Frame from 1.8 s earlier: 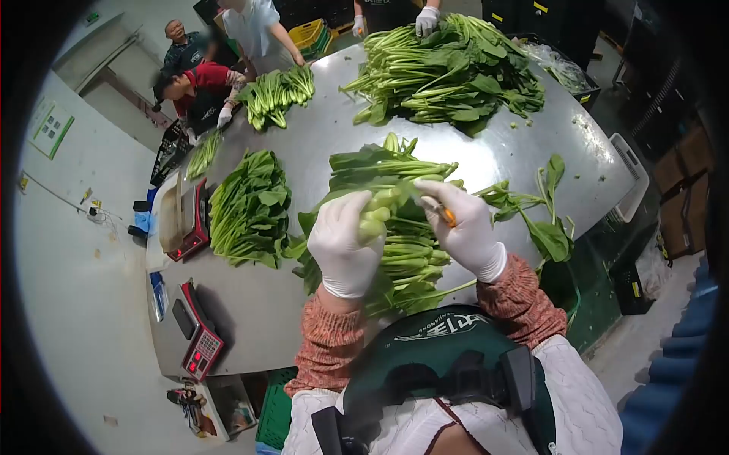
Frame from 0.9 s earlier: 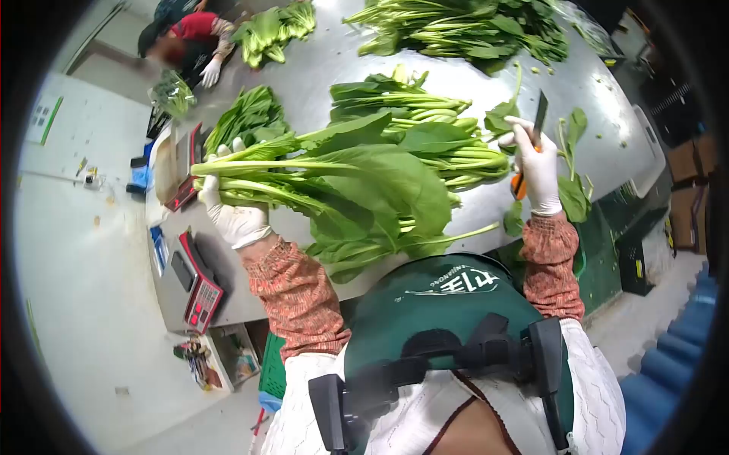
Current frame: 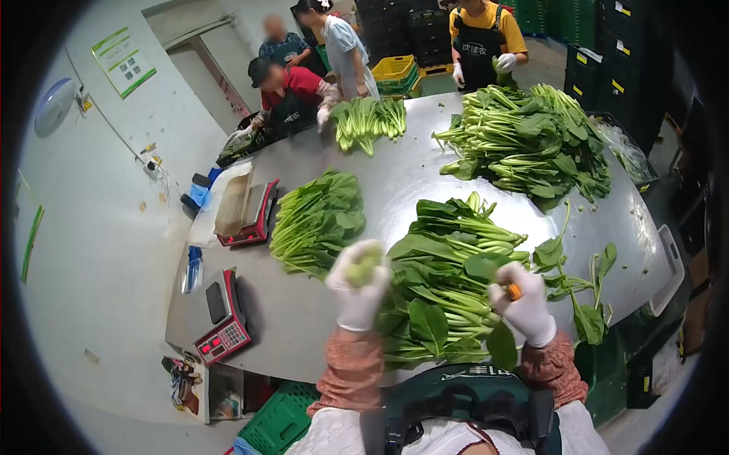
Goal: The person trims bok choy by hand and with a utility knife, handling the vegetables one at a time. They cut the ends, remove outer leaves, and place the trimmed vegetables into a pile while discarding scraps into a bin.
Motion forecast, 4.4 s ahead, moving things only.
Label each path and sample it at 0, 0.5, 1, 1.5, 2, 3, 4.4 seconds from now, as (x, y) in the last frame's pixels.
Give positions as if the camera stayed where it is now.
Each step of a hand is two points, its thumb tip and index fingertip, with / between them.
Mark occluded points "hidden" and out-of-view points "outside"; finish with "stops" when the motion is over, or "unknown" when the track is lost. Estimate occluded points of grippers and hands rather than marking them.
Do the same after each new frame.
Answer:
orange utility knife: (511, 291) (577, 319) (540, 315) (518, 277) (564, 289) (557, 299) (553, 304)
bunch of bok choy: (364, 271) (317, 286) (315, 260) (315, 260) (315, 260) hidden hidden
bunch of bok choy: hidden hidden hidden hidden hidden (527, 282) (526, 301)
left hand: (380, 262)/(371, 245) (269, 285)/(272, 284) (286, 238)/(287, 241) (305, 282)/(310, 277) (323, 301)/(326, 295) (524, 289)/(532, 268) (529, 323)/(528, 287)
right hand: (497, 286)/(504, 280) (570, 316)/(576, 302) (534, 315)/(537, 297) (518, 279)/(517, 267) (558, 292)/(558, 282) (556, 295)/(559, 272) (539, 303)/(541, 298)

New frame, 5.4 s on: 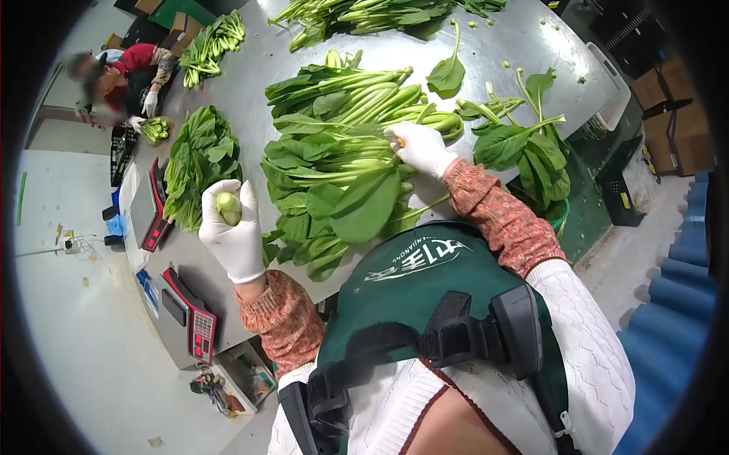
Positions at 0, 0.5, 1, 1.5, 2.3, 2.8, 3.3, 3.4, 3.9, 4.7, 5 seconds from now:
orange utility knife: (400, 141) (475, 137) (430, 163) (384, 137) (408, 117) (438, 123) (436, 142) (489, 108) (492, 149) (403, 122) (399, 108)
bunch of bok choy: (229, 207) (235, 213) (253, 209) (297, 192) (348, 167) (348, 143) (382, 149) (379, 163) (244, 210) (220, 214) (341, 157)
left hand: (246, 185)/(237, 185) (251, 192)/(240, 193) (268, 190)/(257, 188) (308, 180)/(299, 175) (346, 158)/(346, 127) (354, 153)/(340, 127) (387, 157)/(380, 131) (383, 158)/(377, 132) (144, 246)/(142, 225) (237, 198)/(226, 186) (340, 155)/(332, 128)
right hand: (396, 145)/(393, 139) (475, 142)/(474, 137) (391, 166)/(389, 155) (368, 149)/(377, 141) (374, 135)/(380, 123) (411, 120)/(401, 95) (439, 126)/(434, 107) (478, 105)/(473, 96) (515, 103)/(504, 103) (375, 125)/(388, 130) (363, 127)/(376, 130)

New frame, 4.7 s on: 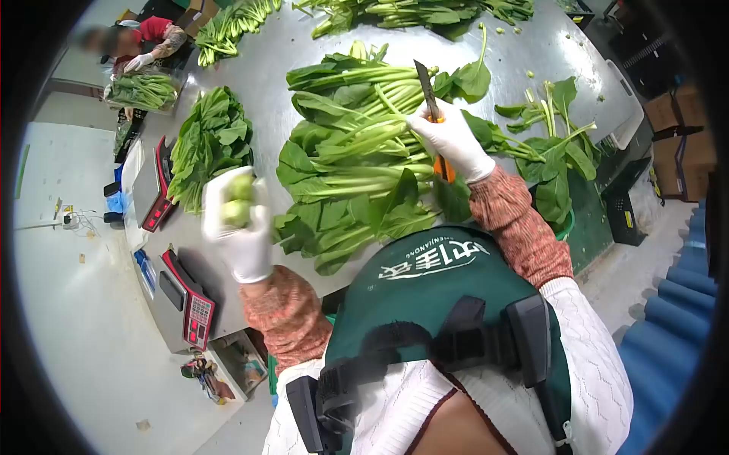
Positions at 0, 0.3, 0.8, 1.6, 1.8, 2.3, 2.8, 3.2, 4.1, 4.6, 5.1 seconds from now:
orange utility knife: (436, 123) (445, 110) (450, 132) (510, 121) (482, 147) (484, 150) (483, 147) (399, 166) (447, 144) (431, 137) (421, 120)
bunch of bok choy: (238, 201) (379, 154) (358, 158) (414, 144) (404, 147) (394, 147) (400, 143) (367, 154) (238, 199) (232, 170) (215, 132)
pile of bok choy: (211, 143) (211, 143) (211, 143) (211, 143) (211, 143) (211, 143) (211, 143) (211, 143) (211, 143) (199, 144) (196, 107)
left hand: (258, 186)/(248, 171) (376, 150)/(374, 121) (390, 164)/(379, 139) (440, 156)/(428, 124) (436, 158)/(425, 128) (431, 164)/(419, 136) (416, 167)/(404, 129) (377, 191)/(336, 123) (198, 222)/(221, 226) (194, 185)/(204, 178) (183, 141)/(193, 137)
right hand: (408, 122)/(420, 129) (406, 124)/(418, 129) (439, 120)/(435, 106) (470, 127)/(467, 116) (472, 144)/(465, 118) (468, 140)/(457, 115) (445, 137)/(436, 112) (365, 176)/(352, 148) (427, 125)/(420, 115) (414, 128)/(410, 123) (406, 118)/(404, 115)

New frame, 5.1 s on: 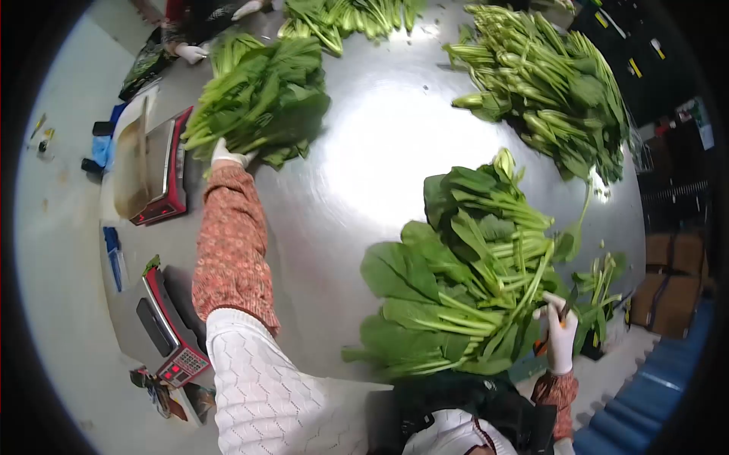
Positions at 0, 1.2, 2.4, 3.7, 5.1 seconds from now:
orange utility knife: (562, 316) (553, 331) (581, 365) hidden (596, 335)
bunch of bok choy: (268, 143) (314, 205) stops
pile of bok choy: (260, 98) (280, 132) stops
bok choy head: hidden hidden hidden (465, 366) (576, 387)
heap of loose leaves: (596, 296) (596, 296) (573, 339) hidden hidden
left hand: (222, 136)/(235, 134) (340, 329)/(346, 311) (421, 340)/(421, 327) (479, 365)/(480, 356) (600, 394)/(606, 362)
right hand: (550, 306)/(545, 296) (545, 319)/(562, 300) (580, 361)/(588, 358) (560, 344)/(562, 332) (596, 328)/(591, 315)

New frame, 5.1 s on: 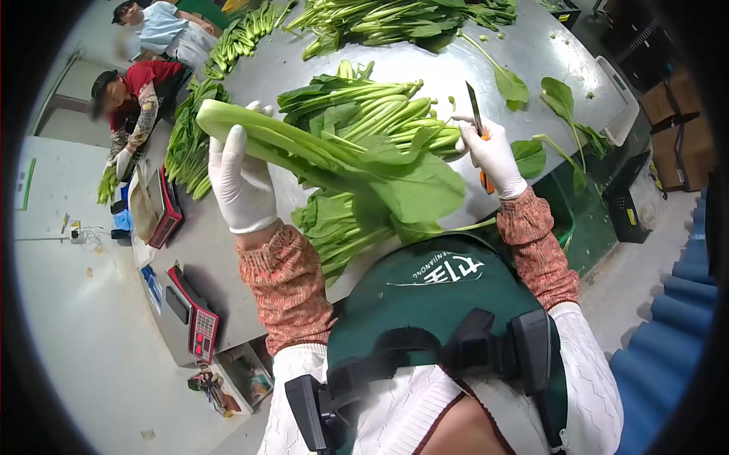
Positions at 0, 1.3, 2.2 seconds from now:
orange utility knife: (482, 136) hidden (425, 172)
bok choy head: (325, 157) (286, 234) (230, 224)
left hand: (245, 127)/(242, 106) (177, 268)/(167, 243) (253, 209)/(243, 193)
right hand: (458, 124)/(451, 118) (483, 195)/(485, 187) (393, 170)/(397, 164)

